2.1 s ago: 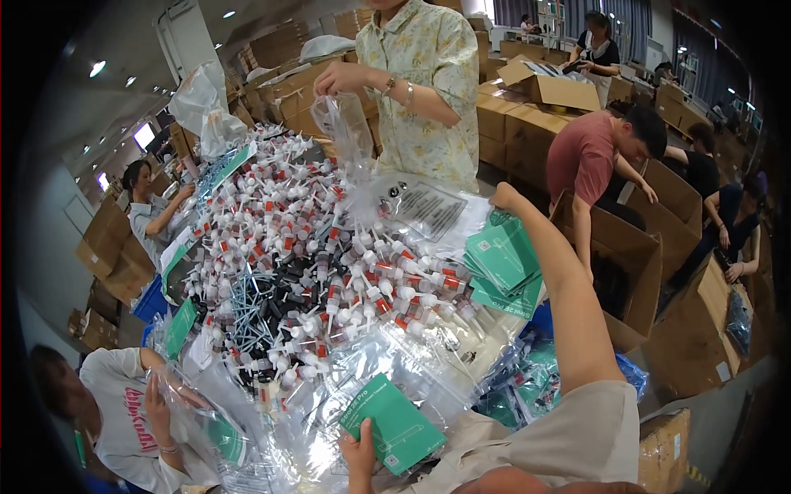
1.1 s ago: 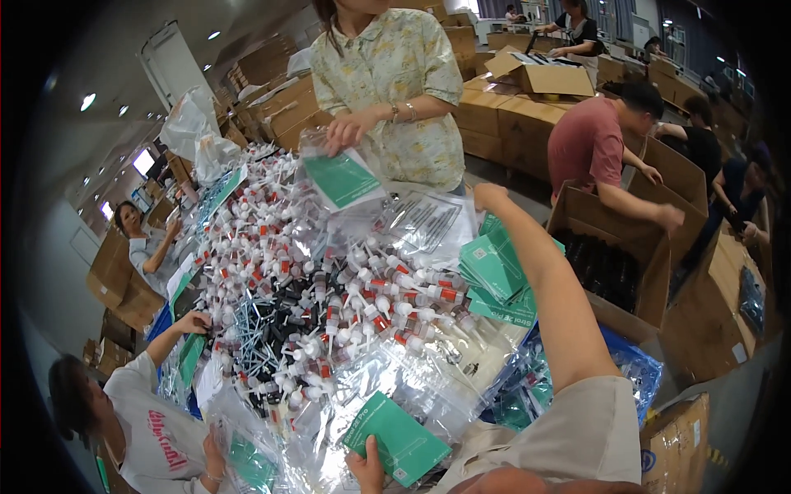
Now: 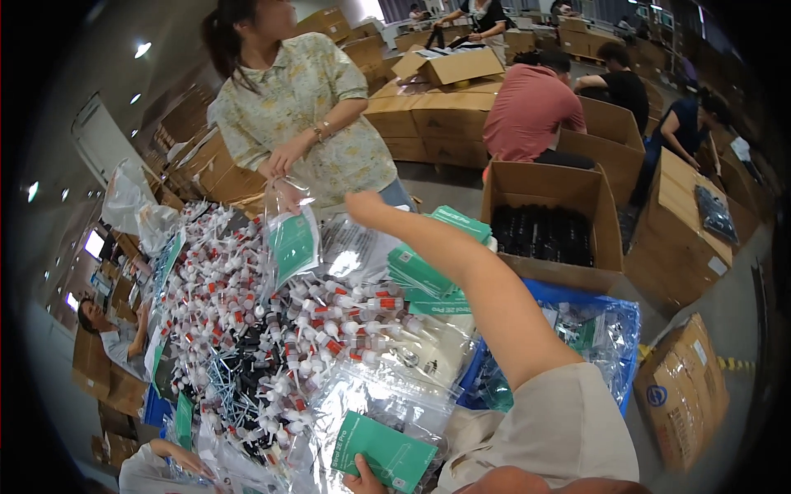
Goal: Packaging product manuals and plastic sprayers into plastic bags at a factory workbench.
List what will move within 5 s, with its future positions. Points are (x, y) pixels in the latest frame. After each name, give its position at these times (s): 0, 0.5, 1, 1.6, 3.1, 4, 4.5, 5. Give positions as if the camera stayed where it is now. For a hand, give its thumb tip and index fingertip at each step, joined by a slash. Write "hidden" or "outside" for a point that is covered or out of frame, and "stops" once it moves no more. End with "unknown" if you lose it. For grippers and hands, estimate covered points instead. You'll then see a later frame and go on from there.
green product manual: (384, 453) (369, 455) (333, 462) (376, 441) (370, 431) (341, 422) (354, 333) (400, 380)
white instruction sheet: (350, 222) (273, 214) (373, 416) (389, 420) (376, 428) (335, 427) (352, 340) (394, 383)
clear plastic bag with printed warning: (381, 417) (378, 423) (372, 465) (373, 467) (369, 457) (381, 451) (371, 447) (340, 477)
left hand: (364, 457)/(363, 454) (339, 455)/(346, 449) (309, 464)/(322, 454) (335, 442)/(357, 445) (338, 434)/(347, 435) (292, 464)/(304, 438) (331, 452)/(329, 447) (384, 466)/(350, 439)
right hand: (353, 210)/(354, 209) (289, 196)/(290, 186) (323, 387)/(328, 382) (333, 412)/(336, 412) (343, 429)/(339, 418) (360, 398)/(352, 388) (396, 328)/(395, 328) (428, 358)/(441, 364)

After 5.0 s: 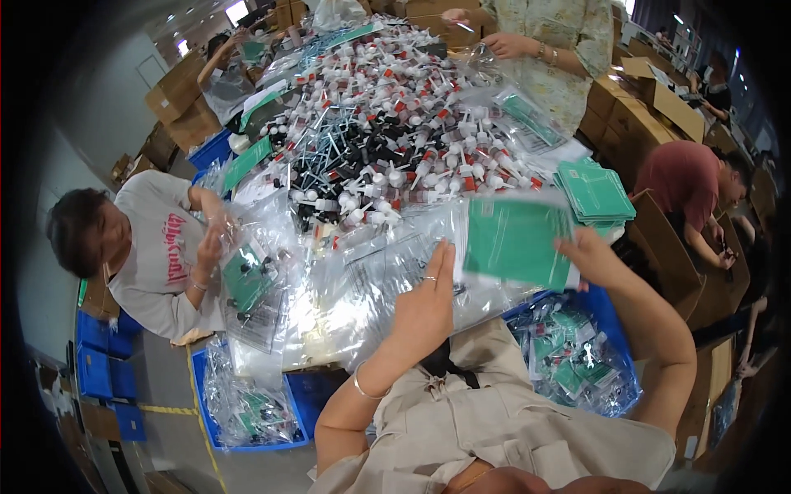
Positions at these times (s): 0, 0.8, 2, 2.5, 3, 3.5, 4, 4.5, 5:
green product manual: (518, 243) (354, 327) (360, 332) (323, 270) (340, 297) (359, 300) stops
white instruction sheet: (512, 241) (358, 327) (363, 320) (321, 259) (340, 278) (353, 291) stops
clear plastic bag with printed warning: (395, 278) (357, 330) (372, 314) (349, 264) (365, 280) (377, 285) stops
small bottles with white nozzles and red labels: hidden hidden (497, 196) (466, 222) (380, 274) (369, 303) stops
small black plastic parts: hidden hidden hidden hidden hidden hidden (349, 155) (356, 144) (330, 217)
left hand: (438, 300)/(445, 251) (389, 346)/(380, 287) (382, 296)/(388, 256) (390, 257)/(408, 205) (429, 287)/(430, 231) (427, 278)/(423, 238) (429, 279)/(423, 243) stops
right hand: (556, 244)/(555, 259) (393, 316)/(404, 330) (485, 218)/(488, 191) (469, 218)/(446, 206) (387, 277)/(372, 271) (352, 171)/(354, 164) (354, 166)/(351, 157) (351, 154)/(354, 145) (325, 233)/(326, 227)

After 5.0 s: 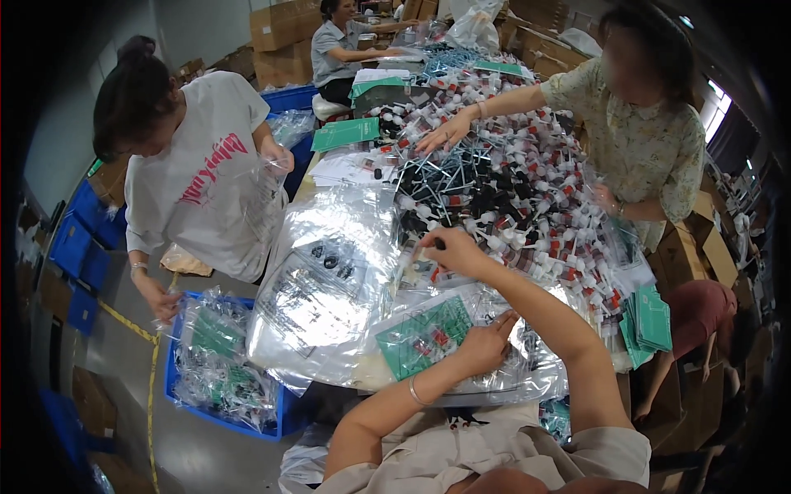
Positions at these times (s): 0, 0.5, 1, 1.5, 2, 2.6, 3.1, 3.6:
green product manual: (426, 337) (427, 336) (426, 337) (423, 339) (449, 342) (452, 340) (448, 341) (440, 337)
clear plastic bag with printed warning: (442, 332) (442, 333) (441, 331) (438, 328) (460, 328) (465, 331) (463, 334) (444, 328)
small bottles with white nozzles and red labels: (433, 342) (435, 343) (435, 341) (429, 340) (451, 358) (446, 354) (444, 354) hidden
small black plastic parts: (438, 243) (421, 234) (424, 239) (470, 245) (485, 329) (471, 338) (471, 343) (460, 334)
left hand: (501, 346)/(512, 313) (504, 344)/(508, 326) (504, 344)/(508, 329) (499, 340)/(510, 307) (540, 340)/(551, 293) (518, 350)/(529, 316) (516, 353)/(527, 319) (508, 352)/(513, 338)
right hand: (426, 258)/(427, 251) (421, 249)/(426, 235) (425, 257)/(430, 244) (459, 220)/(451, 235) (501, 325)/(487, 319) (448, 258)/(446, 252) (432, 228)/(434, 220) (439, 212)/(440, 207)

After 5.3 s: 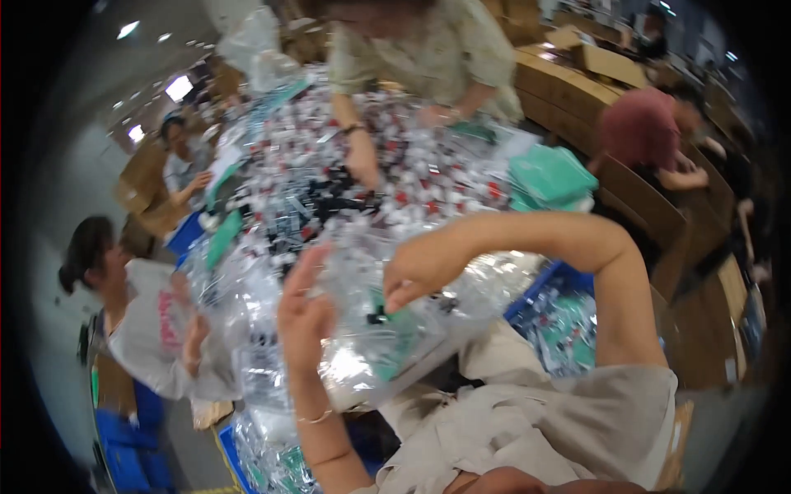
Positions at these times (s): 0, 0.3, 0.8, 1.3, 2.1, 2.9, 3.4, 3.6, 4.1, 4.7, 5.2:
clear plastic bag with printed warning: (373, 309) (359, 276) (578, 318) (602, 346) hidden hidden hidden hidden hidden hidden hidden
clear plastic bag with printed warning: hidden hidden (432, 311) (432, 311) (395, 319) (389, 321) (383, 316) (386, 311) (416, 308) (418, 309) (417, 323)
left hand: (327, 302)/(313, 249) (320, 257)/(323, 186) (574, 272)/(584, 225) (471, 310)/(479, 291) (450, 296)/(439, 292) (442, 300)/(431, 295) (407, 317)/(414, 312) (404, 313)/(410, 317) (383, 312)/(382, 290) (361, 311)/(367, 276) (369, 311)/(382, 282)
right hand: (395, 313)/(400, 299) (477, 289)/(472, 274) (629, 278)/(625, 270) (667, 353)/(667, 352) (484, 285)/(478, 283) (438, 299)/(444, 302) (408, 310)/(417, 315) (407, 311)/(416, 313) (394, 304)/(401, 314) (518, 203)/(524, 169) (547, 193)/(549, 188)

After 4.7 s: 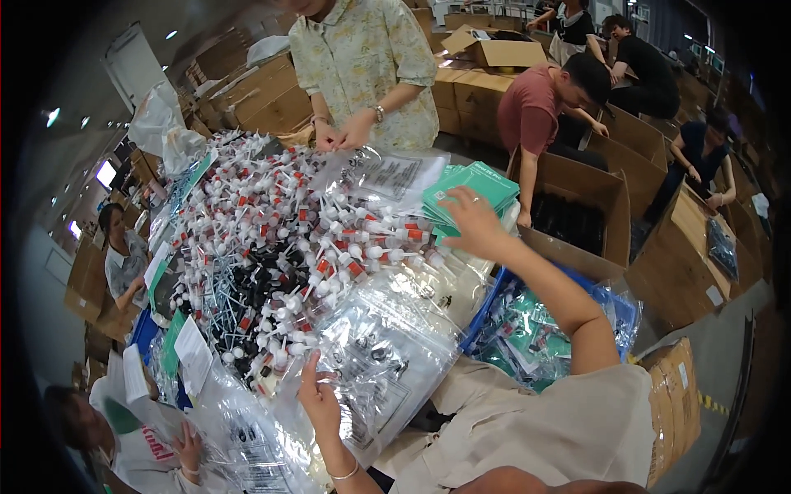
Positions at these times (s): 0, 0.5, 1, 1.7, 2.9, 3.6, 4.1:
clear plastic bag with printed warning: (377, 370) (381, 383) (382, 390) (384, 385) (379, 392) stops
green product manual: (472, 193) (471, 192) (362, 348) (366, 358) stops
left hand: (322, 388)/(317, 355) (331, 385)/(334, 355) (324, 359)/(350, 358) (350, 366)/(358, 367) stops
right hand: (447, 238)/(444, 202) (474, 217)/(476, 210) (394, 369)/(390, 368) (416, 203)/(411, 194) (423, 201)/(421, 199) (428, 210)/(425, 203) (430, 212)/(427, 204)

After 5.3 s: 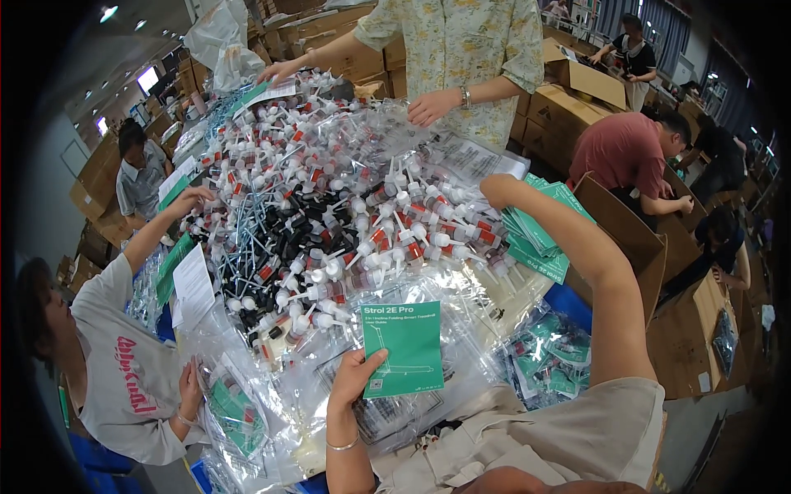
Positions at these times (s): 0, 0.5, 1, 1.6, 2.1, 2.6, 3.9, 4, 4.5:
clear plastic bag with printed warning: (400, 391) (403, 394) (402, 382) (401, 386) (404, 391) (399, 389) (413, 385) (415, 393) (376, 404)
green product manual: (402, 348) (404, 345) (325, 309) (367, 315) (377, 320) (399, 330) (451, 366) (429, 380) (367, 416)
white instruction sheet: hidden (480, 184) (398, 246) (428, 294) (428, 322) (418, 339) (474, 365) (450, 374) (361, 410)
left hand: (383, 354)/(390, 353) (385, 352)/(392, 351) (321, 339)/(347, 333) (338, 327)/(361, 316) (349, 331)/(374, 328) (383, 331)/(401, 338) (455, 377)/(455, 330) (463, 381)/(464, 332) (425, 374)/(397, 339)
right hand: (495, 202)/(494, 200) (495, 161)/(490, 157) (454, 286)/(448, 280) (493, 335)/(495, 336) (497, 357)/(497, 358) (485, 377)/(485, 377) (494, 346)/(492, 344) (473, 360)/(470, 356) (444, 355)/(438, 347)

